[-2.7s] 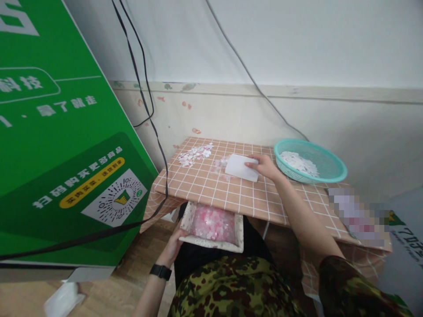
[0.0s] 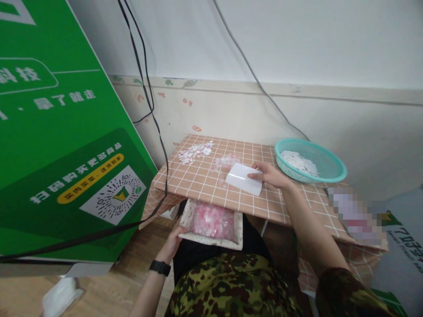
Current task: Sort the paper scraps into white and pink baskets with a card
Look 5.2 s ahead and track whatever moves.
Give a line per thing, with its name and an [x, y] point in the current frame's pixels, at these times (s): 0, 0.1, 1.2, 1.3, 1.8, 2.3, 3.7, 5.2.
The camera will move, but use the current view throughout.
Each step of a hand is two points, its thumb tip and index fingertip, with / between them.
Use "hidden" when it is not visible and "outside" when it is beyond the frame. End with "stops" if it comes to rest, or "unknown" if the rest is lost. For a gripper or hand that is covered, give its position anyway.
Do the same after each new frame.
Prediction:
white plastic card: [244, 179] [240, 182] [229, 190] [232, 185] [237, 171] [225, 172] [230, 165] [225, 168]
right hand: [250, 175]/[252, 174] [247, 178]/[249, 177] [234, 184]/[231, 182] [239, 180]/[237, 178] [243, 167]/[241, 166] [229, 169]/[228, 168] [235, 161]/[234, 159] [229, 164]/[228, 162]

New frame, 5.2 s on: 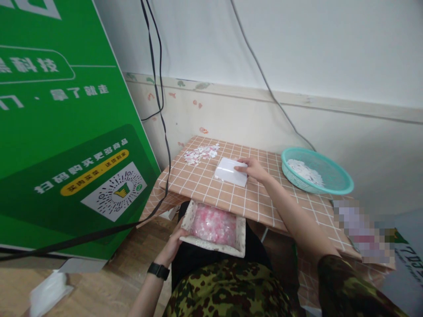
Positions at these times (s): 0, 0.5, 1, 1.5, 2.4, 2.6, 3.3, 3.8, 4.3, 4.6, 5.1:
white plastic card: [231, 172] [236, 171] [236, 177] [228, 186] [234, 166] [227, 164] [237, 182] [253, 168] [245, 169] [252, 170] [247, 179]
left hand: [187, 231]/[191, 214] [187, 231]/[192, 215] [187, 231]/[191, 215] [187, 231]/[191, 214] [186, 232]/[190, 215] [186, 232]/[189, 213] [186, 230]/[191, 215] [187, 230]/[193, 221] stops
right hand: [237, 168]/[235, 166] [243, 167]/[240, 164] [242, 175]/[239, 173] [235, 182]/[233, 180] [238, 164]/[238, 162] [232, 161]/[232, 158] [245, 179]/[241, 176] [262, 167]/[260, 163] [254, 170]/[251, 165] [260, 171]/[258, 166] [258, 179]/[253, 174]

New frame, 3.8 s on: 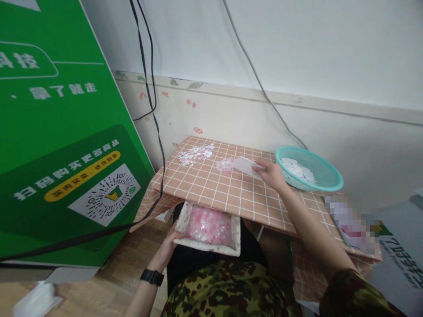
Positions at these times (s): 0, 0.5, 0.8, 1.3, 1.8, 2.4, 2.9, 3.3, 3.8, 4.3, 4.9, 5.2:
white plastic card: [248, 167] [240, 169] [246, 170] [242, 178] [236, 176] [238, 189] [242, 177] [236, 170] [231, 170] [237, 168] [236, 172] [231, 171]
right hand: [256, 167]/[254, 162] [249, 169]/[246, 165] [255, 170]/[253, 165] [252, 178]/[248, 173] [249, 181]/[245, 175] [245, 186]/[241, 181] [248, 175]/[246, 171] [242, 167]/[241, 164] [236, 165]/[234, 162] [242, 165]/[239, 161] [241, 169]/[240, 167] [235, 167]/[234, 164]

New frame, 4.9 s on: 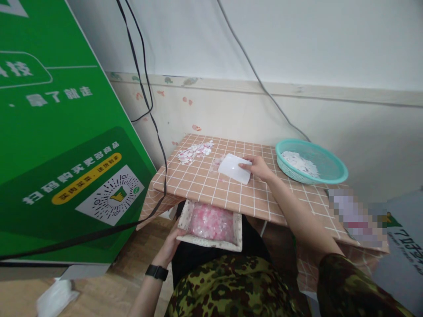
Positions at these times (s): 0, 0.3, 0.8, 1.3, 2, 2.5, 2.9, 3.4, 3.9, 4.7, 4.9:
white plastic card: [235, 168] [230, 167] [223, 167] [225, 172] [223, 170] [221, 162] [224, 164] [232, 177] [224, 192] [217, 174] [215, 169]
left hand: [185, 230]/[191, 223] [185, 231]/[190, 220] [184, 231]/[189, 217] [184, 231]/[189, 220] [184, 231]/[189, 217] [183, 231]/[187, 214] [183, 231]/[187, 215] [184, 231]/[187, 214] [183, 231]/[187, 214] stops
right hand: [240, 165]/[239, 163] [234, 163]/[232, 160] [227, 164]/[223, 161] [229, 167]/[225, 163] [228, 167]/[225, 162] [225, 157]/[223, 153] [229, 160]/[226, 157] [238, 171]/[234, 167] [230, 185]/[225, 181] [221, 168]/[218, 165] [219, 165]/[217, 163]

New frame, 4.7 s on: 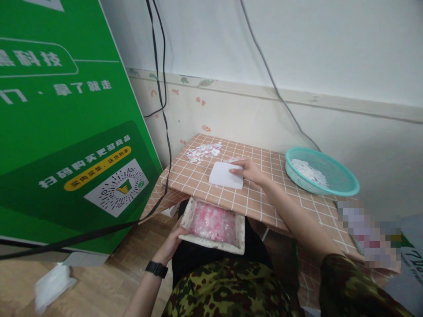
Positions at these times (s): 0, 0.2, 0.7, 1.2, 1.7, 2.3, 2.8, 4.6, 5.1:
white plastic card: [226, 175] [224, 171] [246, 169] [253, 157] [258, 170] [255, 174] [246, 164] [253, 173] [238, 187]
white rectangular basket with pink lining: [213, 225] [212, 225] [212, 226] [214, 225] [214, 226] [217, 228] [221, 228] hidden hidden
left hand: [186, 230]/[191, 214] [185, 230]/[191, 215] [186, 230]/[190, 214] [188, 229]/[193, 219] [188, 229]/[193, 221] [192, 231]/[197, 220] [196, 231]/[201, 218] unknown
right hand: [231, 169]/[228, 166] [229, 166]/[227, 164] [253, 166]/[251, 162] [261, 160]/[260, 155] [265, 167]/[263, 161] [260, 170]/[257, 166] [252, 159]/[250, 154] [260, 168]/[256, 165] [244, 184]/[239, 181]

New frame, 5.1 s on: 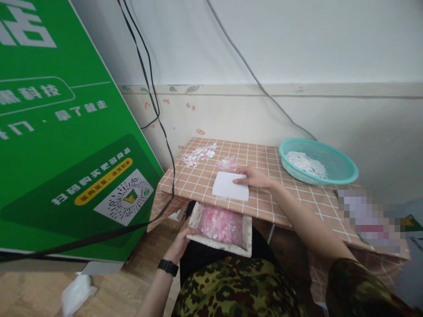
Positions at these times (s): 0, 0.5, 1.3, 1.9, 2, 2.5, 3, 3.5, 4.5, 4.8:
white plastic card: [231, 186] [247, 155] [234, 150] [254, 167] [251, 172] [251, 175] [255, 169] [251, 179] [236, 183] [240, 175]
right hand: [235, 183]/[231, 180] [254, 153]/[253, 149] [242, 151]/[240, 148] [264, 170]/[262, 165] [263, 172]/[260, 168] [260, 174]/[256, 169] [260, 165]/[259, 160] [258, 173]/[256, 169] [242, 179]/[238, 177] [245, 173]/[242, 169]

